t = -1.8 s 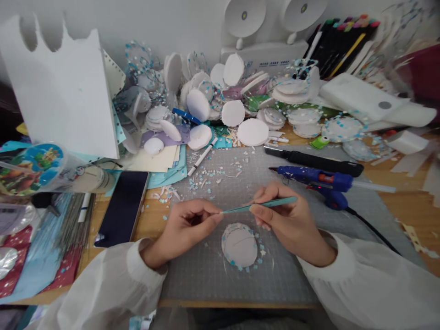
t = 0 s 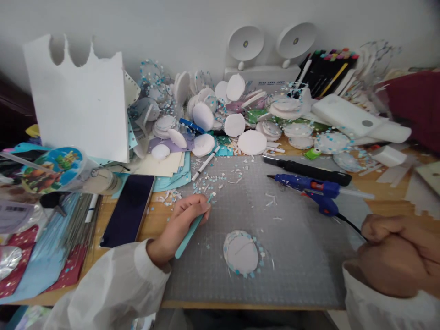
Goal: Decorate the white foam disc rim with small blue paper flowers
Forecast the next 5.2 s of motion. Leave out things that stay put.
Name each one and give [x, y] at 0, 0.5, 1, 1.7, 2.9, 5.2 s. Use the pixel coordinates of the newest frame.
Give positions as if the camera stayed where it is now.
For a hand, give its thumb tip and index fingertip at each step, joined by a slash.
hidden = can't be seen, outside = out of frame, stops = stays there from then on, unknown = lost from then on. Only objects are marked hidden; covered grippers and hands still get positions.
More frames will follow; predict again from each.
teal tweezers: [193, 228] [197, 234] [204, 238] [207, 240] [208, 240] [210, 246]
blue hot glue gun: [311, 185] [311, 186] [297, 192] [282, 198] [282, 199] [319, 191]
tiny white paper flower: [214, 193] [219, 197] [225, 205] [228, 208] [229, 209] hidden
left hand: [208, 204]/[201, 221] [216, 209]/[208, 225] [223, 215]/[210, 231] [225, 218]/[212, 233] [225, 222]/[213, 234] [221, 217]/[219, 233]

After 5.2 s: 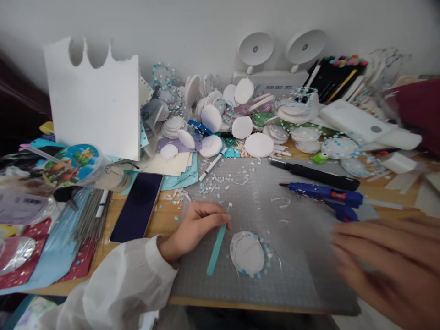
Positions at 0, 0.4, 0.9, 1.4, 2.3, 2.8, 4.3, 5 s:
teal tweezers: [218, 244] [216, 242] [282, 208] [276, 205] [269, 209] [263, 206] [285, 208] [277, 218]
white foam disc with blue flower trim: [247, 254] [247, 254] [247, 254] [249, 253] [249, 254] [248, 255] [240, 234] [242, 235]
tiny white paper flower: hidden hidden [240, 193] [248, 226] [245, 232] [245, 233] hidden hidden
left hand: [230, 216]/[227, 231] [222, 211]/[211, 228] [231, 211]/[227, 232] [240, 248]/[231, 255] [239, 243]/[231, 254] [239, 243]/[230, 254] [234, 231]/[225, 245] [239, 224]/[238, 233]

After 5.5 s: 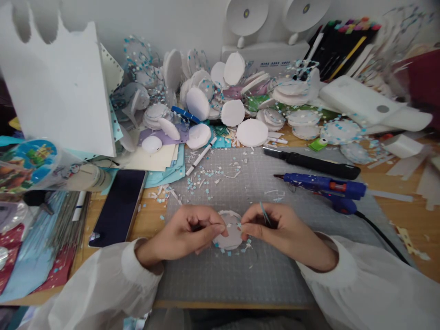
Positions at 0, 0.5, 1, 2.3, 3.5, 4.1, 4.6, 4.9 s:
teal tweezers: [265, 215] [266, 214] [271, 210] [270, 210] [279, 225] [267, 262] [293, 256] [269, 268]
white foam disc with blue flower trim: [230, 232] [231, 236] [234, 237] [234, 237] [230, 239] [227, 249] [224, 231] [224, 222]
left hand: [225, 228]/[226, 237] [225, 225]/[225, 238] [225, 229]/[221, 235] [231, 292]/[242, 213] [236, 285]/[243, 219] [240, 288]/[243, 233] [242, 268]/[236, 212] [246, 257]/[234, 208]
right hand: [239, 226]/[243, 234] [238, 227]/[243, 234] [245, 218]/[248, 227] [244, 217]/[247, 225] [251, 223]/[242, 215] [251, 242]/[230, 252] [258, 235]/[248, 231] [235, 252]/[235, 244]

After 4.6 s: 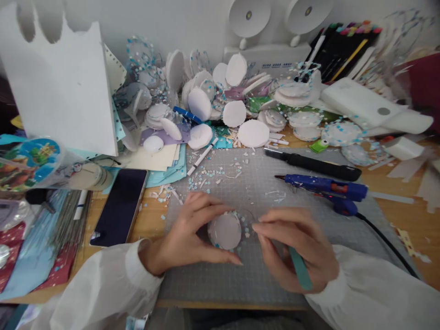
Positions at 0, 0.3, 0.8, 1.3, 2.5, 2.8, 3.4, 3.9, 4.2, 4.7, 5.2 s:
teal tweezers: [294, 257] [270, 269] [265, 265] [265, 269] [265, 259] [265, 256] [281, 216] [270, 237] [266, 243] [312, 218] [273, 207]
white foam disc with blue flower trim: [225, 231] [225, 222] [219, 225] [224, 220] [226, 218] [227, 219] [236, 218] [232, 224] [231, 225] [233, 240] [236, 245]
left hand: [243, 269]/[237, 213] [247, 258]/[235, 208] [242, 246]/[228, 206] [244, 254]/[228, 203] [241, 247]/[223, 203] [240, 241]/[223, 203] [222, 212]/[218, 215] [223, 212]/[219, 227] [223, 212]/[219, 228] [229, 221]/[220, 238] [231, 237]/[224, 244]
right hand: [259, 236]/[249, 231] [236, 252]/[236, 245] [243, 240]/[232, 234] [244, 243]/[231, 238] [249, 235]/[234, 241] [241, 233]/[233, 232] [257, 202]/[249, 198] [247, 219]/[237, 218] [245, 225]/[233, 223] [302, 188]/[275, 192] [261, 193]/[253, 207]

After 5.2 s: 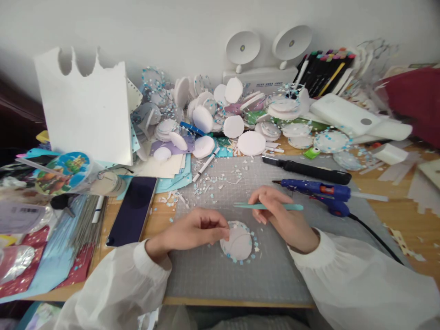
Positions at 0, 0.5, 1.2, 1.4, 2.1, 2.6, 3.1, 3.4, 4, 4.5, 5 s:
teal tweezers: [269, 206] [239, 199] [261, 200] [259, 206] [255, 216] [252, 215] [252, 199] [239, 206] [251, 197] [252, 198] [247, 205]
left hand: [233, 233]/[227, 241] [233, 237]/[228, 248] [226, 214]/[222, 225] [223, 208]/[224, 202] [222, 208]/[217, 212] [220, 212]/[213, 217] [199, 191]/[189, 212] [190, 190]/[179, 217] [190, 190]/[178, 217] [212, 202]/[212, 206] [201, 194]/[195, 210]
right hand: [258, 194]/[252, 207] [229, 200]/[228, 197] [247, 199]/[252, 194] [249, 206]/[254, 198] [245, 225]/[248, 219] [246, 225]/[252, 218] [241, 199]/[246, 199] [229, 208]/[235, 210] [242, 197]/[247, 200] [242, 199]/[249, 200] [237, 203]/[239, 207]

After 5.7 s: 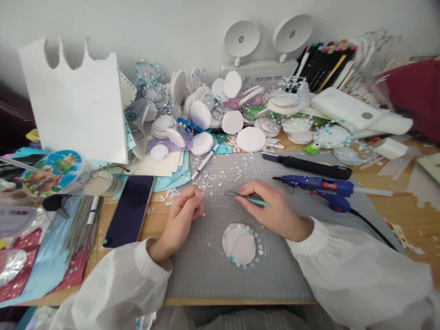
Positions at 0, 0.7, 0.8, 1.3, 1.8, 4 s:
teal tweezers: [249, 199] [257, 193] [256, 192] [252, 198] [254, 199] hidden
white foam disc with blue flower trim: [240, 245] [240, 245] [240, 245] [240, 245] [240, 245] [235, 230]
left hand: [202, 193]/[196, 210] [205, 193]/[203, 207] [208, 195]/[210, 201] [220, 206]/[219, 206] [221, 205]/[220, 208] [235, 227]/[224, 239]
right hand: [240, 198]/[244, 200] [246, 192]/[252, 196] [247, 191]/[254, 196] [247, 196]/[254, 201] [250, 198]/[256, 201] unknown

